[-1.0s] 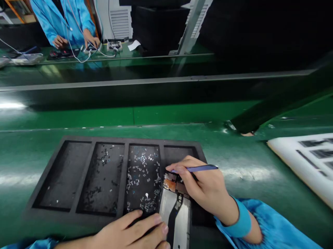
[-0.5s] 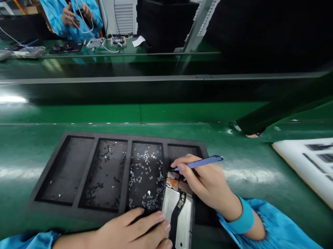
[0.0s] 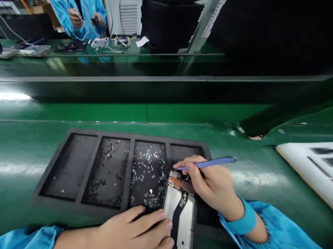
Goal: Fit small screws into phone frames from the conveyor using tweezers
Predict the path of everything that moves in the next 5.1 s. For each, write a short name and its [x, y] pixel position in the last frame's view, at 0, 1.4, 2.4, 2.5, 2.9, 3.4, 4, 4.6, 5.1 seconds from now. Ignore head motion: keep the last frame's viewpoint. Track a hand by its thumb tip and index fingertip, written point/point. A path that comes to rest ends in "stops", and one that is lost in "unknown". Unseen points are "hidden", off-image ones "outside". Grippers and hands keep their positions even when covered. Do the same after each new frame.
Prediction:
purple tweezers: [205, 164] [193, 221] [196, 215] [195, 218] [222, 190] [229, 202] [228, 227] [248, 189] [203, 169]
open phone frame with copper patch: [180, 212] [177, 212] [177, 212] [177, 213] [171, 221] [175, 222] [177, 217] [178, 221] [176, 210]
left hand: outside/[168, 240] outside/[172, 246] outside/[173, 245] outside/[173, 247] [160, 198]/[169, 194] [168, 192]/[176, 197] [160, 193]/[172, 194] [169, 211]/[172, 187] [177, 236]/[178, 207]
right hand: [187, 163]/[179, 168] [181, 207]/[177, 206] [185, 203]/[169, 193] [185, 205]/[168, 191] [196, 181]/[189, 176] [200, 191]/[192, 190] [187, 211]/[184, 208] [203, 178]/[200, 180] [182, 169]/[173, 169]

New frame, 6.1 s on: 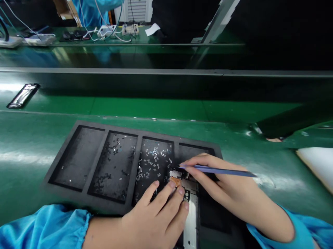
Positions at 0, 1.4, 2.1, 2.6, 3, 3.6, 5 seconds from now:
purple tweezers: [217, 171] [244, 161] [175, 158] [162, 176] [196, 151] [201, 172] [216, 161]
open phone frame with copper patch: [183, 209] [183, 210] [183, 206] [182, 213] [183, 218] stops
left hand: [181, 234]/[185, 205] [182, 235]/[189, 209] [178, 246]/[190, 233] outside/[187, 232] [176, 239]/[178, 212] [174, 199]/[171, 203] [173, 209]/[178, 204]
right hand: [190, 168]/[185, 167] [196, 158]/[195, 155] [160, 163]/[157, 163] [151, 178]/[141, 177] [182, 152]/[181, 164] [190, 167]/[185, 178] [201, 161]/[195, 175]

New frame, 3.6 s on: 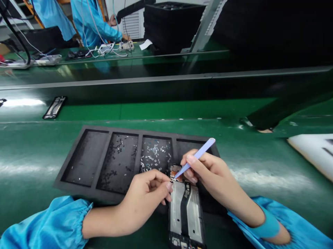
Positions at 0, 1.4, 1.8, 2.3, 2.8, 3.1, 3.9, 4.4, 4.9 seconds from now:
purple tweezers: [195, 158] [207, 149] [204, 150] [210, 169] [212, 150] [206, 145] [208, 150] [209, 153] [210, 153]
open phone frame with copper patch: [185, 206] [185, 206] [185, 200] [187, 197] [190, 197] [189, 195] [195, 212] [190, 216] [193, 214]
left hand: [174, 184]/[172, 190] [174, 195]/[178, 190] [183, 226]/[189, 213] [188, 213]/[182, 190] [176, 185]/[176, 166] [176, 185]/[176, 167] [204, 222]/[193, 188] [185, 173]/[184, 170] [181, 174]/[186, 168]
right hand: [184, 155]/[183, 167] [194, 149]/[191, 163] [191, 151]/[188, 162] [193, 166]/[185, 163] [198, 151]/[190, 158] [197, 143]/[188, 150] [200, 152]/[198, 149] [203, 151]/[197, 148] [201, 153]/[198, 150]

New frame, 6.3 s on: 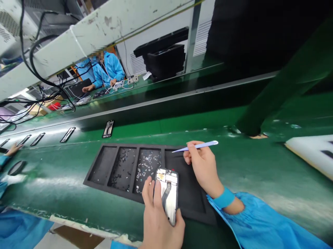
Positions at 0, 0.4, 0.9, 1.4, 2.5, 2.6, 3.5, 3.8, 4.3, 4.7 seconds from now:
purple tweezers: [196, 147] [180, 154] [168, 163] [166, 164] [164, 165] [164, 164] [139, 148] [140, 151] [136, 152] [137, 150]
open phone frame with copper patch: [166, 196] [143, 125] stops
open phone frame with silver shields: [108, 129] [108, 129] [108, 129] [114, 124] [136, 178] [136, 178] [146, 187] [147, 183] stops
left hand: [168, 210]/[156, 182] [144, 133]/[138, 113] [133, 122]/[126, 114] [119, 125]/[109, 119] [119, 155]/[115, 144] [122, 154]/[120, 142] [151, 209]/[151, 183] [151, 196]/[151, 179] stops
right hand: [188, 142]/[188, 146] [170, 154]/[170, 155] [167, 164]/[159, 158] [166, 164]/[156, 158] [166, 163]/[156, 161] [164, 163]/[156, 160] [134, 152]/[136, 156] [134, 155]/[136, 158] [130, 155]/[135, 158] [130, 155]/[135, 157]

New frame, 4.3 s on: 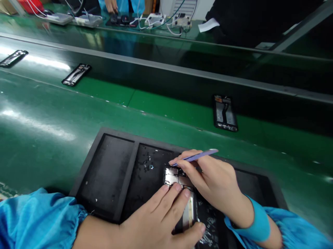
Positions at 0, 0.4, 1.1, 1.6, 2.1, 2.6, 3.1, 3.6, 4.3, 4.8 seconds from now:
purple tweezers: [194, 158] [194, 155] [192, 156] [246, 152] [211, 157] [214, 157] [216, 153] [246, 137] [245, 184] [245, 189]
open phone frame with silver shields: [180, 204] [180, 204] [180, 206] [178, 207] [174, 207] [172, 208] [168, 211] [176, 219] [161, 85] [159, 84]
open phone frame with black ribbon cable: [76, 75] [76, 75] [76, 75] [76, 75] [76, 75] [76, 75] [76, 75] [76, 75] [76, 75] [103, 77]
left hand: [187, 233]/[204, 216] [184, 231]/[202, 217] [183, 228]/[202, 217] [181, 232]/[202, 217] outside/[199, 219] outside/[198, 221] outside/[192, 224] [168, 229]/[192, 206] [154, 97]/[155, 72] [128, 78]/[121, 68]
right hand: [180, 160]/[179, 165] [178, 160]/[179, 161] [177, 161]/[179, 164] [209, 155]/[214, 152] [192, 158]/[201, 157] [197, 155]/[207, 158] [198, 150]/[206, 152] [241, 130]/[222, 135] [235, 184]/[219, 180] [235, 190]/[217, 186]

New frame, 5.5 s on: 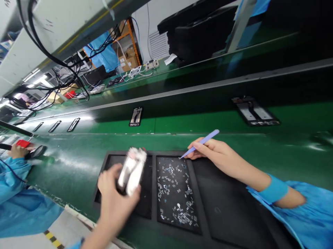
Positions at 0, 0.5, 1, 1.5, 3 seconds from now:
purple tweezers: [199, 144] [167, 152] [171, 157] [171, 158] [148, 166]
open phone frame with black ribbon cable: [132, 172] [159, 201] [167, 192] [168, 192] [170, 199]
left hand: [131, 180]/[120, 164] [174, 223]/[159, 194] [176, 221]/[183, 211] [179, 222]/[184, 211] [180, 239]/[184, 220]
right hand: [191, 143]/[188, 151] [158, 153]/[158, 161] [164, 159]/[160, 163] [163, 161]/[160, 162] [144, 169]/[142, 168]

